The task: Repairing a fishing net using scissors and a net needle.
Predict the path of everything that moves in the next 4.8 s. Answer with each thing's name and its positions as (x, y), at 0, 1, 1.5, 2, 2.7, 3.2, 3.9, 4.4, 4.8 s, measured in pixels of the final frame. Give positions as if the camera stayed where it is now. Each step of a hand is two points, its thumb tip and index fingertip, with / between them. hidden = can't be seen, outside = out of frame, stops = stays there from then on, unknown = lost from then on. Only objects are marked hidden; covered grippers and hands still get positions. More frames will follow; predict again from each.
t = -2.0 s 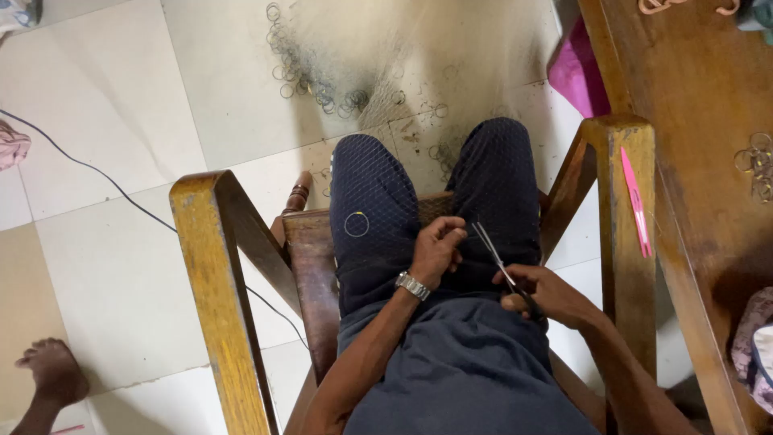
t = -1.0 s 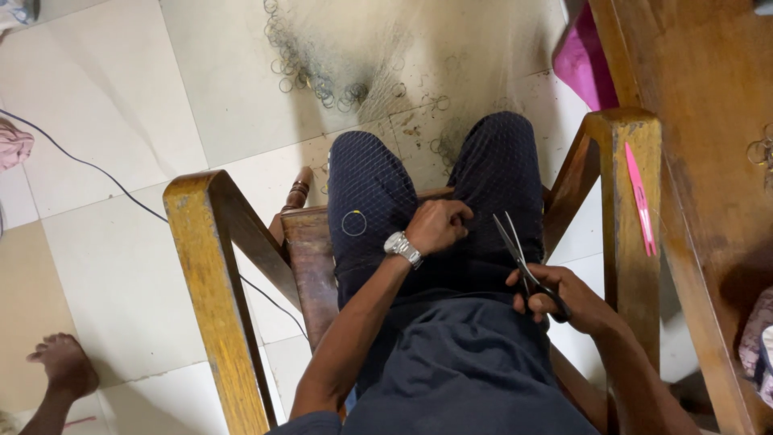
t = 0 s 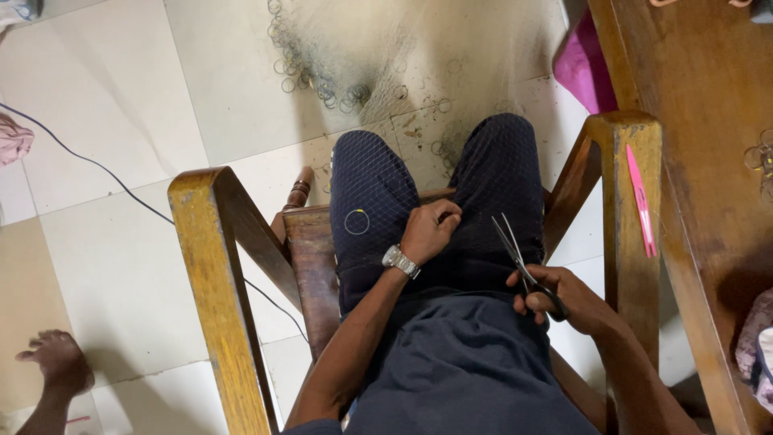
black-handled metal scissors: (522, 266) (512, 269) (502, 268) (488, 267) (482, 263) (473, 250) (522, 251) (510, 239) (504, 243)
left hand: (458, 216)/(462, 212) (463, 224)/(466, 226) (459, 226)/(463, 230) (460, 221)/(462, 225) (459, 218)/(461, 223) (458, 223)/(461, 221) (374, 237)/(383, 236) (344, 248)/(333, 228) (381, 245)/(356, 219)
right hand: (523, 304)/(507, 286) (513, 303)/(503, 293) (508, 289)/(491, 287) (494, 282)/(478, 287) (489, 275)/(470, 283) (465, 266)/(460, 268) (508, 287)/(503, 262) (492, 277)/(495, 250) (476, 264)/(503, 228)

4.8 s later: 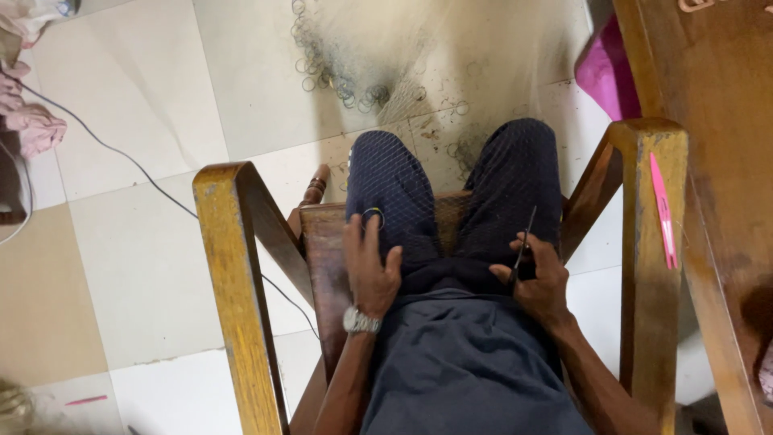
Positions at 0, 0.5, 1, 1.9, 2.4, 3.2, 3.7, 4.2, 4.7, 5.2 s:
black-handled metal scissors: (522, 248) (542, 233) (542, 232) (557, 230) (561, 227) (558, 225) (559, 224) (555, 225) (521, 250) (512, 251)
fine translucent fishing net: (463, 66) (469, 63) (464, 62) (458, 62) (463, 61) (484, 59) (484, 59) (479, 59) (463, 59) (445, 64)
left hand: (398, 244)/(375, 217) (406, 249)/(393, 227) (464, 217)/(458, 211) (465, 219)/(465, 218) (477, 220)/(475, 215) (500, 232)/(498, 230) (501, 239)/(501, 238) (495, 234)/(489, 226) (469, 215)/(470, 213) (470, 221)/(471, 222)
right hand: (493, 268)/(522, 233) (503, 259)/(531, 229) (504, 257)/(528, 228) (522, 261)/(537, 233) (530, 257)/(549, 223) (527, 252)/(542, 224) (527, 249)/(542, 223) (524, 254)/(540, 225) (512, 289)/(527, 267) (502, 286)/(519, 271)

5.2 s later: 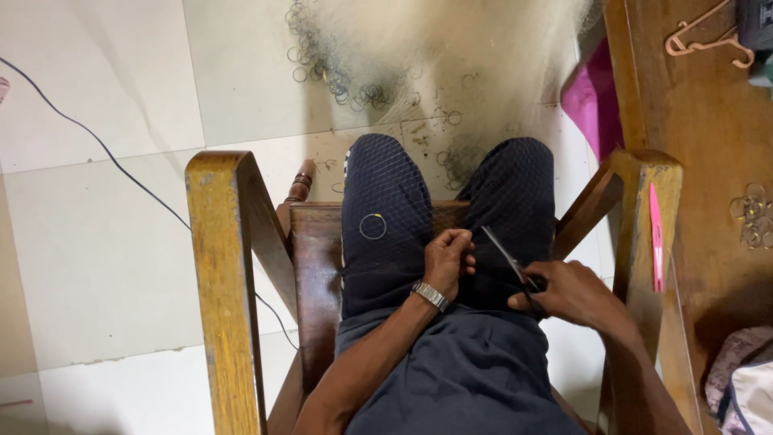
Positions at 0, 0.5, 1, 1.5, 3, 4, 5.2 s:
black-handled metal scissors: (516, 268) (501, 265) (502, 265) (497, 257) (530, 275) (505, 269) (497, 254)
right hand: (506, 303)/(520, 288) (502, 290)/(503, 284) (504, 295)/(506, 286) (509, 278)/(497, 271) (525, 314)/(523, 292) (494, 296)/(497, 292) (487, 274)/(491, 277)

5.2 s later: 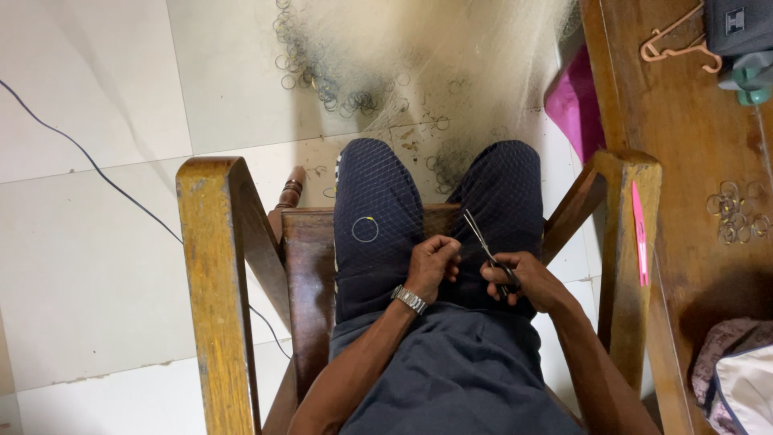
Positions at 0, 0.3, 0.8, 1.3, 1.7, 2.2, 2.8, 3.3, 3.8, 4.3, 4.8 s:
black-handled metal scissors: (489, 254) (489, 255) (484, 270) (498, 271) (500, 257) (493, 248) (490, 245) (493, 247) (497, 258) (495, 256) (483, 246)
right hand: (480, 273)/(483, 276) (480, 275)/(484, 277) (476, 296)/(483, 294) (492, 303)/(497, 297) (494, 288)/(502, 279) (507, 270)/(493, 264) (504, 264)/(489, 252) (504, 265)/(494, 262) (495, 293)/(499, 289) (509, 285)/(507, 265) (495, 272)/(500, 259)

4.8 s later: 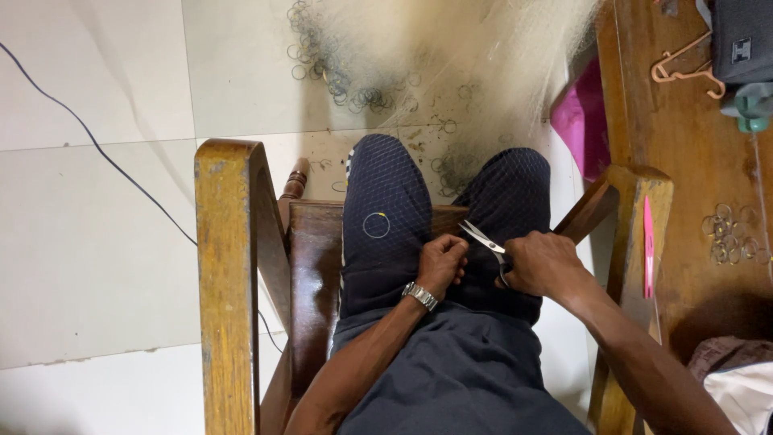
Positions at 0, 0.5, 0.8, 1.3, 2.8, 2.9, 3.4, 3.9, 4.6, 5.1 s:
black-handled metal scissors: (496, 249) (498, 247) (516, 261) (501, 283) (498, 289) (499, 286) (496, 286) (487, 281) (481, 272) (478, 273)
right hand: (508, 275)/(512, 263) (514, 268)/(517, 263) (528, 286)/(528, 279) (497, 311)/(491, 305) (494, 318)/(485, 308) (491, 307)/(484, 302) (504, 303)/(477, 306) (486, 294)/(471, 301) (478, 285)/(465, 287) (474, 285)/(464, 287)

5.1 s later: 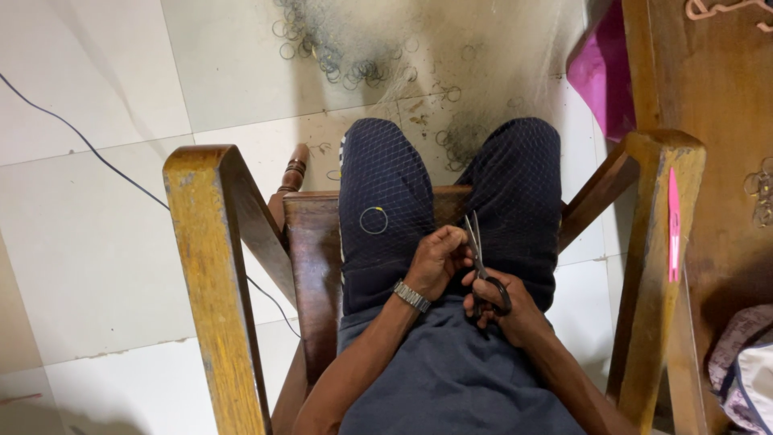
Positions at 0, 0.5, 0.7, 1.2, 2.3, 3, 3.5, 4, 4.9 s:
black-handled metal scissors: (479, 266) (479, 266) (486, 275) (503, 261) (487, 257) (511, 211) (455, 260) (441, 255) (529, 240)
left hand: (462, 231)/(466, 237) (461, 232)/(462, 239) (456, 235)/(464, 237) (458, 241)/(464, 235) (458, 240)/(459, 243) (451, 236)/(453, 241) (446, 225)/(448, 227) (439, 219)/(442, 221) (448, 239)/(452, 240)
right hand: (474, 280)/(465, 281) (473, 283)/(465, 281) (484, 297)/(470, 293) (487, 297)/(497, 266) (478, 293)/(492, 263) (487, 241)/(492, 215) (445, 300)/(465, 267) (454, 297)/(463, 264) (526, 283)/(537, 266)

